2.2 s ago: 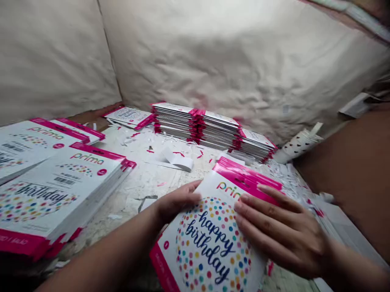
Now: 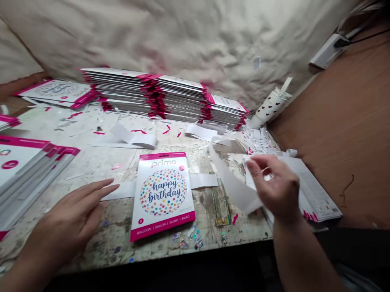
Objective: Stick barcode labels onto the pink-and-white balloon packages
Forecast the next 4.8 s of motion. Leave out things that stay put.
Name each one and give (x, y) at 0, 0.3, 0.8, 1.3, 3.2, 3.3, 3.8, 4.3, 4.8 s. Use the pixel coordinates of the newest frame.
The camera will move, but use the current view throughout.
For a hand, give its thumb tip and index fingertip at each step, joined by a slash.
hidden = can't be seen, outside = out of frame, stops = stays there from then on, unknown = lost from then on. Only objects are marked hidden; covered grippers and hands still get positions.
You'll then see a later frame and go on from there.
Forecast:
white paper band: (161, 186) (161, 186) (161, 186) (161, 186) (161, 186) (127, 190) (160, 186) stops
long barcode label backing strip: (238, 182) (238, 182) (273, 173) (278, 201) (251, 198) stops
barcode sticker: hidden hidden (261, 135) (265, 172) (257, 111) (197, 153) (199, 148) (166, 136) (161, 172)
left hand: (106, 203)/(121, 187) (206, 201)/(209, 203) (265, 146)/(262, 141) (272, 161)/(272, 160) (121, 184)/(121, 178) (125, 193)/(126, 180) (116, 197)/(106, 199) (159, 185)/(153, 187) (168, 186)/(160, 188)
right hand: (238, 168)/(242, 161) (235, 191)/(236, 183) (290, 240)/(284, 238) (280, 177)/(283, 164) (256, 173)/(267, 135) (213, 189)/(212, 157) (203, 180)/(206, 153) (179, 179)/(178, 147) (174, 203)/(166, 172)

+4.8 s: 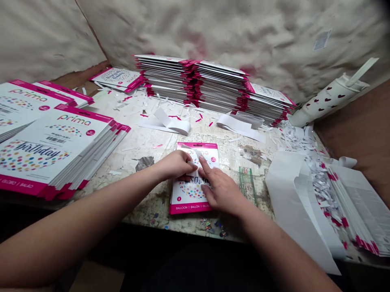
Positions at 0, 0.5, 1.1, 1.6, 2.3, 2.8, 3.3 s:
stack of pink-and-white balloon packages: (195, 178) (196, 178) (199, 176) (199, 176) (197, 176) (201, 174) (138, 129)
white paper band: (195, 168) (197, 169) (199, 170) (200, 168) (197, 170) (202, 165) (146, 125)
barcode sticker: (196, 156) (198, 162) (199, 167) (203, 168) (200, 170) (207, 166) (152, 130)
left hand: (200, 170)/(193, 170) (203, 169)/(198, 171) (198, 190)/(196, 172) (206, 194)/(204, 174) (206, 204)/(207, 185) (189, 180)/(183, 162) (140, 180)/(152, 140)
right hand: (205, 187)/(202, 157) (206, 189)/(202, 161) (207, 190)/(204, 164) (209, 164)/(213, 165) (206, 182)/(206, 168) (218, 179)/(218, 165) (176, 155)/(165, 154)

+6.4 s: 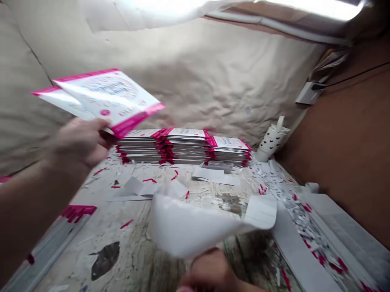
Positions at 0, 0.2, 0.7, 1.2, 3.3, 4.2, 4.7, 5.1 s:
long barcode label backing strip: (207, 223) outside stops
pair of pink-and-white balloon packages: (104, 99) (213, 154) (226, 128) (217, 138) (231, 146) stops
stack of pink-and-white balloon packages: hidden hidden hidden hidden (182, 264) outside outside (170, 290)
left hand: (116, 123)/(109, 115) (206, 176)/(201, 169) (202, 236)/(203, 241) (187, 229)/(191, 234) (170, 241)/(183, 218) outside outside/(117, 248) outside/(147, 288)
right hand: (183, 282)/(181, 275) (225, 205)/(216, 192) (244, 139)/(242, 134) (196, 127)/(203, 118) (210, 276)/(192, 270) outside outside/(197, 271) outside

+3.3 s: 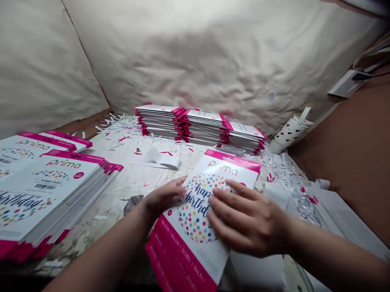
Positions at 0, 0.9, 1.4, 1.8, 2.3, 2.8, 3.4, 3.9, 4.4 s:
stack of pink-and-white balloon packages: (204, 211) (200, 236) (199, 238) (191, 227) (271, 173) (274, 206) (314, 206) (301, 209) (297, 210)
white paper band: (160, 160) (160, 160) (160, 160) (160, 160) (160, 160) (167, 158) (183, 174) stops
left hand: (191, 196)/(200, 183) outside/(138, 216) (159, 227)/(158, 186) (170, 244)/(170, 226) (152, 183)/(149, 182) (165, 147)/(161, 152) (219, 193)/(218, 186) (216, 185)/(217, 182) (217, 186)/(217, 183)
right hand: (228, 221)/(214, 214) (205, 269)/(214, 235) (200, 262)/(213, 220) (199, 259)/(197, 231) (270, 191)/(276, 193) (274, 217)/(276, 197) (317, 214)/(321, 199) (310, 216)/(312, 203) (307, 216)/(312, 203)

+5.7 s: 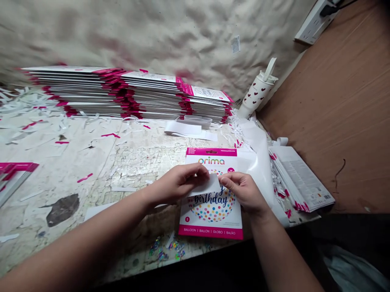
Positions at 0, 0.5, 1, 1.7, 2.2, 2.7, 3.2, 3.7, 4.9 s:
long barcode label backing strip: (259, 166) (259, 166) (259, 166) (259, 166) (259, 166) (259, 166) (259, 166) (259, 166) (231, 169)
stack of pink-and-white balloon packages: (211, 195) (211, 195) (211, 195) (216, 143) (234, 151) (234, 161) (235, 171) (186, 186) (160, 198)
white paper band: (152, 199) (153, 199) (158, 190) (66, 79) (163, 187) (118, 185) (141, 182) (137, 192) (197, 174)
white paper band: hidden hidden (119, 206) (164, 135) stops
left hand: (203, 182)/(208, 181) (206, 182)/(210, 181) (180, 183)/(188, 173) (59, 56)/(61, 61) (201, 179)/(200, 177) (144, 208)/(146, 186) (159, 198)/(173, 182) (175, 212)/(178, 190) (161, 191)/(167, 188)
right hand: (220, 180)/(216, 182) (217, 186)/(216, 184) (213, 173)/(214, 173) (220, 136)/(221, 133) (250, 150)/(250, 141) unknown

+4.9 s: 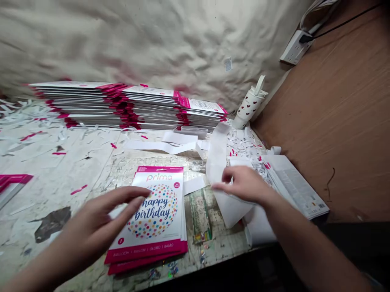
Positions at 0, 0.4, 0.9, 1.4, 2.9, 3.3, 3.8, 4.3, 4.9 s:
long barcode label backing strip: (225, 178) (244, 195) (255, 212) (246, 224) (257, 186) stops
white paper band: (192, 185) (192, 185) (192, 185) (192, 185) (192, 185) (119, 217) (95, 219) stops
barcode sticker: hidden hidden hidden (245, 199) hidden (189, 153) (148, 146) (157, 145) (200, 155)
left hand: (156, 202)/(162, 199) (227, 145)/(243, 160) (275, 191)/(270, 178) (259, 183)/(250, 190) (96, 199)/(91, 198) (100, 234)/(89, 230) (134, 276)/(130, 219) (127, 269)/(113, 221) (104, 220)/(108, 199)
right hand: (216, 183)/(225, 182) (270, 222)/(266, 218) (282, 177)/(288, 156) (259, 197)/(256, 184) (271, 148)/(296, 111) (191, 193)/(191, 158) (149, 170)/(151, 146) (155, 170)/(157, 146) (194, 194)/(202, 164)

